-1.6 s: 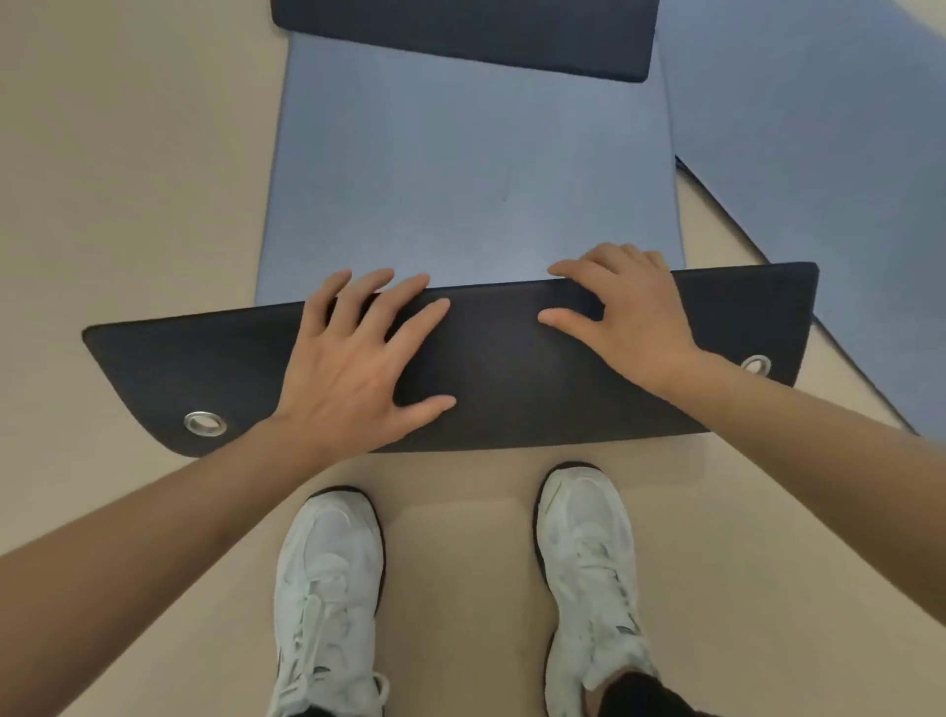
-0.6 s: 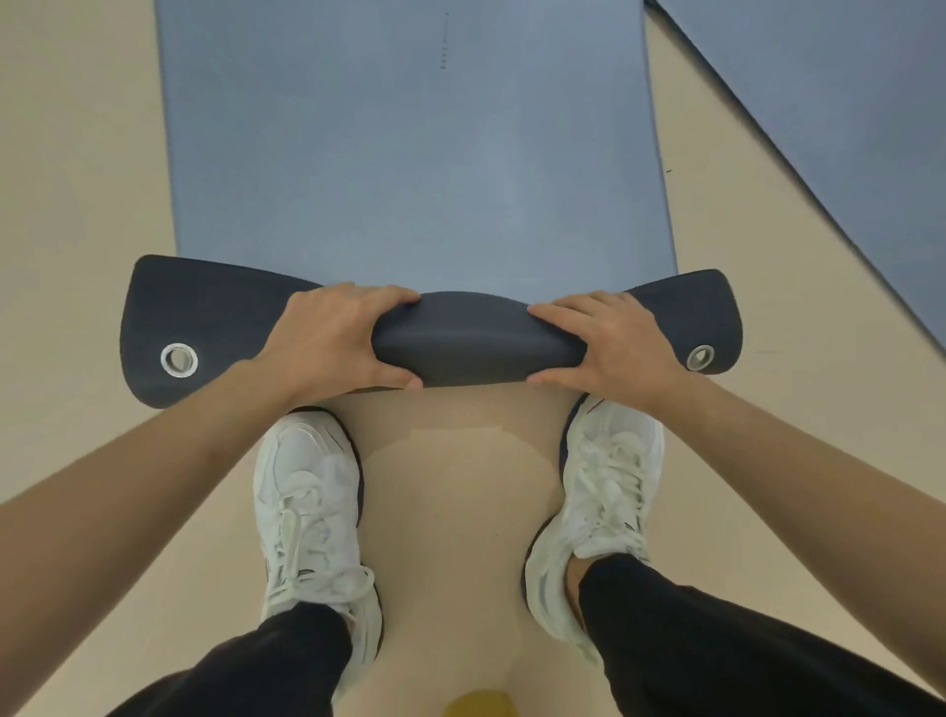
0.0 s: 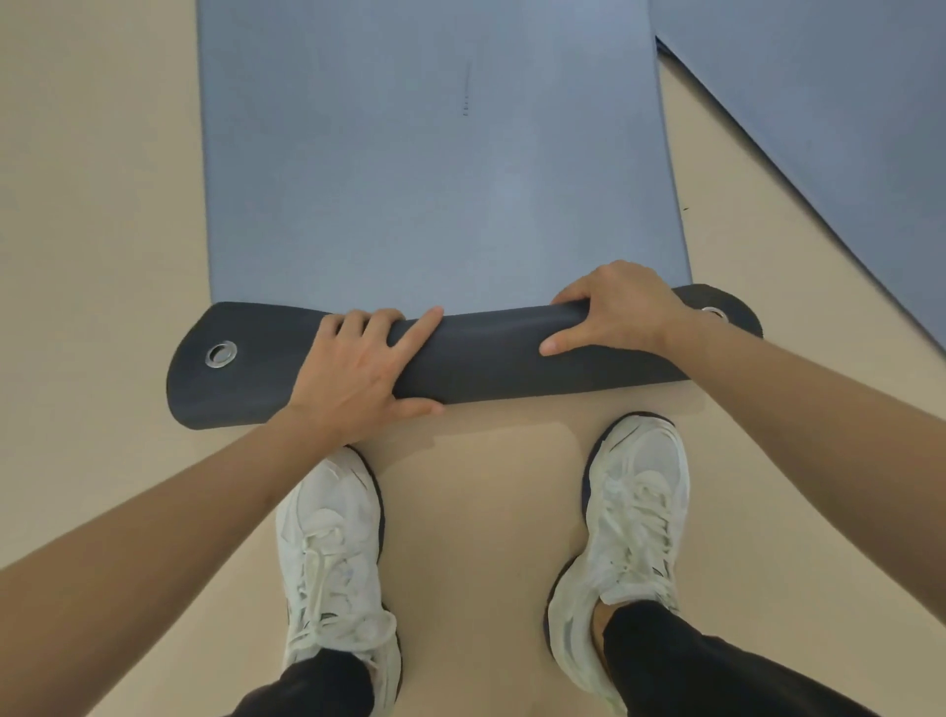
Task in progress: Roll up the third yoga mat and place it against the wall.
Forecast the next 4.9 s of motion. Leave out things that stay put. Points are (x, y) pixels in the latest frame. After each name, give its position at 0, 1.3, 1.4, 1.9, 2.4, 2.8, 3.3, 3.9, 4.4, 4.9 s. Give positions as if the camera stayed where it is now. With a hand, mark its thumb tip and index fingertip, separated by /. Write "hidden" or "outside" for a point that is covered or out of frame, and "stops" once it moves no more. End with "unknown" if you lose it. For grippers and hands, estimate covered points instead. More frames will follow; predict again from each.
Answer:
blue and black yoga mat: (443, 185) (421, 72) (426, 75) (430, 148) (435, 193) (427, 163) (421, 135) (417, 121) (443, 267) (445, 221)
left hand: (442, 401)/(427, 307) (425, 303)/(438, 202) (425, 289)/(441, 194) (416, 367)/(444, 285) (429, 438)/(443, 351) (426, 378)/(443, 270) (416, 299)/(419, 213) (400, 284)/(412, 195) (425, 416)/(442, 326) (415, 296)/(428, 240)
right hand: (539, 346)/(552, 313) (529, 301)/(528, 196) (541, 310)/(527, 201) (559, 360)/(537, 283) (553, 359)/(527, 281) (528, 331)/(528, 231) (514, 299)/(498, 198) (515, 260)/(496, 192) (547, 390)/(522, 312) (530, 395)/(525, 274)

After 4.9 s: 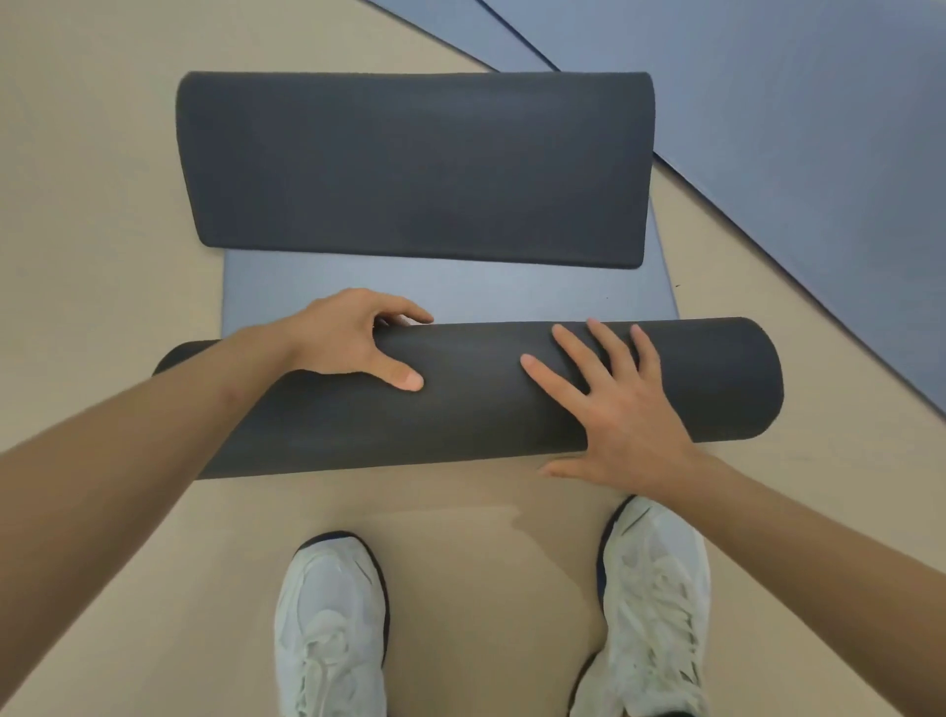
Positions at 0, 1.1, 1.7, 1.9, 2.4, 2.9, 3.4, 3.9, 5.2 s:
blue and black yoga mat: (451, 310) (447, 306) (419, 412) (411, 392) (401, 377) (416, 312) (421, 315) (423, 288) (387, 358)
left hand: (424, 384)/(434, 325) (423, 421)/(446, 324) (497, 524)/(492, 428) (499, 512)/(492, 416) (498, 482)/(490, 389) (494, 438)/(487, 353) (484, 367)/(472, 317) (456, 428)/(461, 309) (449, 478)/(442, 358)
right hand: (539, 477)/(529, 357) (569, 409)/(538, 321) (561, 448)/(538, 377) (611, 290)/(640, 262) (624, 292)/(632, 281) (570, 252)/(581, 239) (536, 441)/(525, 335) (526, 360)/(538, 277) (513, 374)/(522, 281)

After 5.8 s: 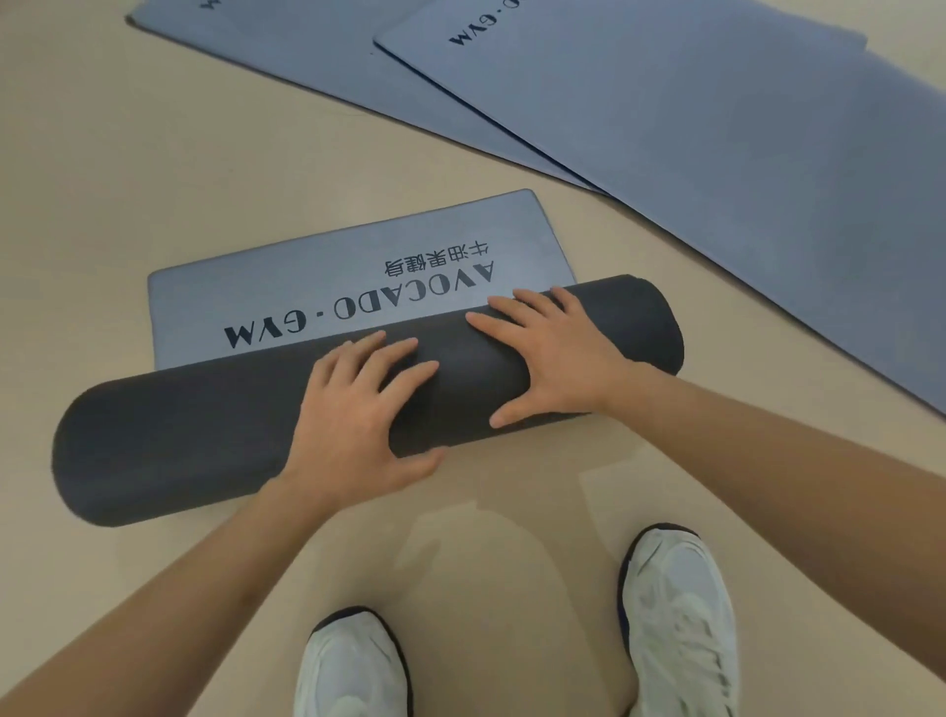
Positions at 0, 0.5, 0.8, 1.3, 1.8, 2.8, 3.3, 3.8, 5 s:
blue and black yoga mat: (370, 377) (363, 346) (361, 349) (363, 515) (361, 481) (360, 385) (354, 369) (311, 464) hidden
left hand: (442, 451)/(428, 360) (416, 428)/(416, 298) (408, 418)/(414, 302) (414, 598)/(420, 452) (476, 530)/(460, 395) (486, 424)/(482, 308) (492, 405)/(483, 308) (511, 514)/(485, 356) unknown
right hand: (491, 420)/(475, 311) (519, 403)/(488, 289) (512, 389)/(486, 290) (543, 555)/(498, 434) (523, 422)/(541, 332) (601, 382)/(647, 313) (595, 347)/(645, 282) (589, 427)/(619, 326) unknown

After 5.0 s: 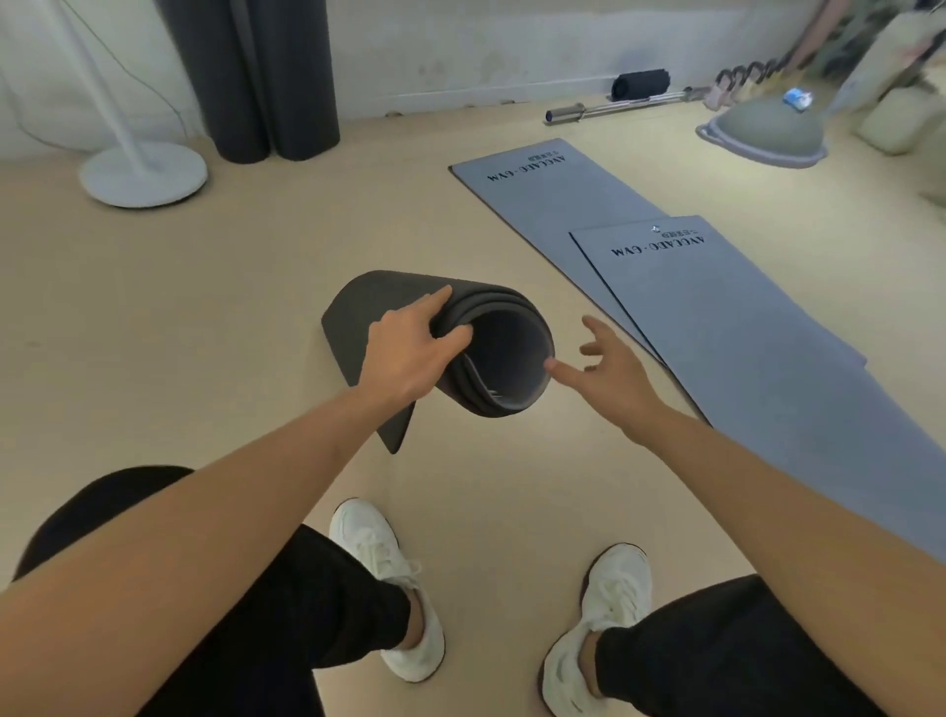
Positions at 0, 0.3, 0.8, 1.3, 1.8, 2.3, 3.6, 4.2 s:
blue and black yoga mat: (436, 337) (434, 319) (455, 302) (470, 269) (476, 329) (485, 343) (517, 114) (441, 66)
left hand: (467, 320)/(445, 279) (449, 285)/(411, 277) (465, 281)/(421, 239) (500, 129)/(492, 136) (525, 158)/(458, 157) outside outside outside
right hand: (546, 360)/(582, 315) (520, 325)/(525, 273) (530, 312)/(554, 263) (575, 161)/(592, 164) (576, 175)/(576, 114) outside outside outside

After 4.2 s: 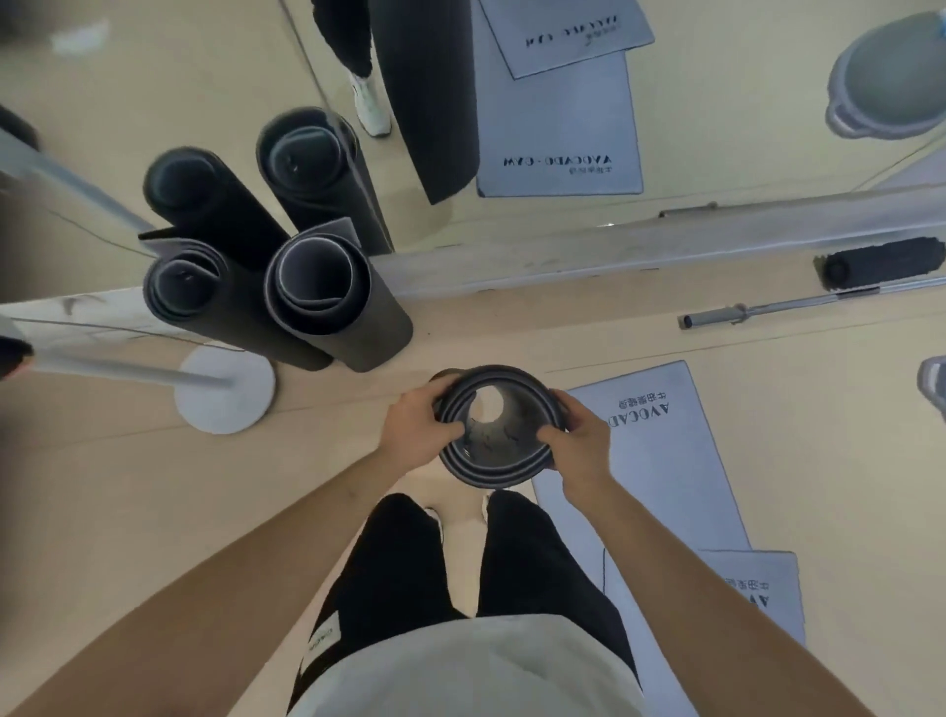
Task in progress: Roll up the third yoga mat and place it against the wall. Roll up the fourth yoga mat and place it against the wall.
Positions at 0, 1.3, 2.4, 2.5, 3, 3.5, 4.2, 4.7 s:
blue and black yoga mat: (498, 424) (431, 302) (421, 281) (421, 281) (421, 281) (421, 281) hidden hidden
left hand: (463, 428)/(466, 379) (413, 291)/(384, 273) (470, 387)/(468, 381) (487, 426)/(489, 419) (513, 673)/(518, 665) outside outside outside
right hand: (543, 443)/(536, 397) (451, 265)/(465, 262) (538, 422)/(544, 418) (543, 471)/(548, 465) outside outside outside outside

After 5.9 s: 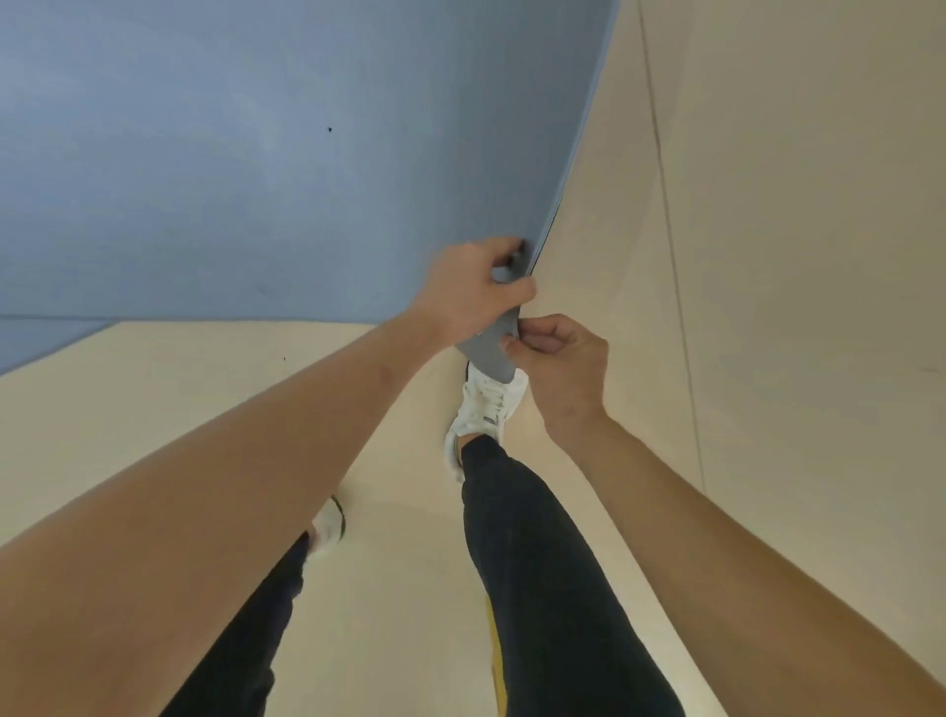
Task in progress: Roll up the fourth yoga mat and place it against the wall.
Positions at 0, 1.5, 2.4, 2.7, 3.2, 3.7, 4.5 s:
blue and black yoga mat: (236, 155) (304, 367) (291, 328) (266, 308) (285, 318) (289, 323) (282, 313)
left hand: (536, 284)/(526, 260) (313, 682)/(308, 644) (295, 526)/(297, 538) (294, 546)/(291, 527) (348, 554)/(310, 517) (351, 551)/(329, 525) (338, 547)/(304, 524)
right hand: (503, 344)/(516, 332) (366, 608)/(368, 590) (386, 534)/(347, 505) (376, 533)/(337, 500) (369, 522)/(337, 483) (379, 532)/(350, 495) (350, 508)/(335, 475)

